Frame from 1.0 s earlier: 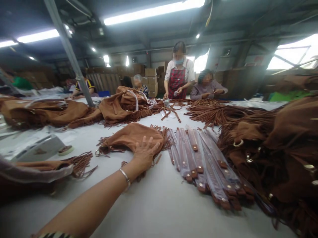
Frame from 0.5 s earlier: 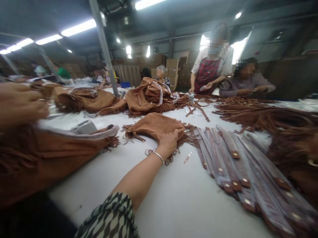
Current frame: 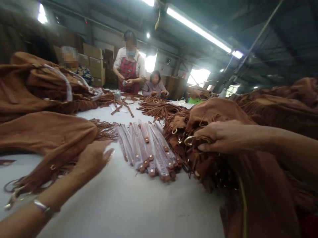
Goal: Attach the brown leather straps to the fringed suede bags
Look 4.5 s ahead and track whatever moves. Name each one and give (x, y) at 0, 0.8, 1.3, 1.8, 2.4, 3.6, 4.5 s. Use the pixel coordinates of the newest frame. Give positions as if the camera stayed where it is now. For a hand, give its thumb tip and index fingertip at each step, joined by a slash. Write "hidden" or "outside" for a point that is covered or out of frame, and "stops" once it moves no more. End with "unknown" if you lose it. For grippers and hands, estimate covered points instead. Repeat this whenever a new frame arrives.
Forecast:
brown fringed suede bag: (256, 185) (193, 220) outside outside (99, 214) outside outside
plastic-wrapped brown leather strap: hidden hidden hidden hidden (152, 146) (140, 152) (145, 225)
left hand: (113, 149)/(113, 145) (135, 171)/(138, 183) (141, 132)/(147, 134) (167, 194)/(159, 202) (135, 162)/(134, 173) (131, 147)/(136, 159) (50, 170)/(49, 181)
right hand: (202, 147)/(205, 146) (165, 186)/(164, 174) (176, 164)/(167, 170) outside (147, 136)/(143, 136) (144, 160)/(145, 157) outside

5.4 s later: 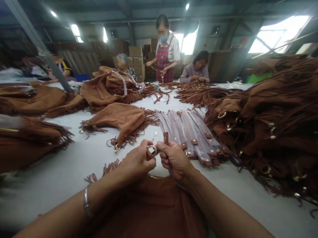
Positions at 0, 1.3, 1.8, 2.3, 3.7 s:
brown fringed suede bag: (147, 212) (150, 185) (114, 176) (135, 186) (142, 200)
plastic-wrapped brown leather strap: (181, 187) (176, 167) (168, 156) (162, 149) (181, 173)
left hand: (153, 158)/(153, 147) (156, 162)/(155, 158) (158, 161)/(151, 156) (157, 161)/(149, 157) (151, 169)/(148, 169)
right hand: (158, 141)/(159, 147) (152, 149)/(157, 157) unknown

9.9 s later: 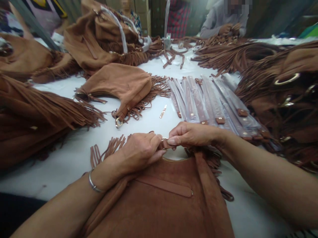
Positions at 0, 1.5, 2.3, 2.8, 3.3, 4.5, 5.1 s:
brown fringed suede bag: (159, 198) (170, 197) (161, 230) outside outside outside outside
plastic-wrapped brown leather strap: (219, 152) (240, 172) (248, 224) outside outside outside outside
left hand: (163, 151)/(159, 146) (165, 164)/(164, 156) unknown
right hand: (170, 143)/(178, 149) (173, 147)/(180, 157) unknown

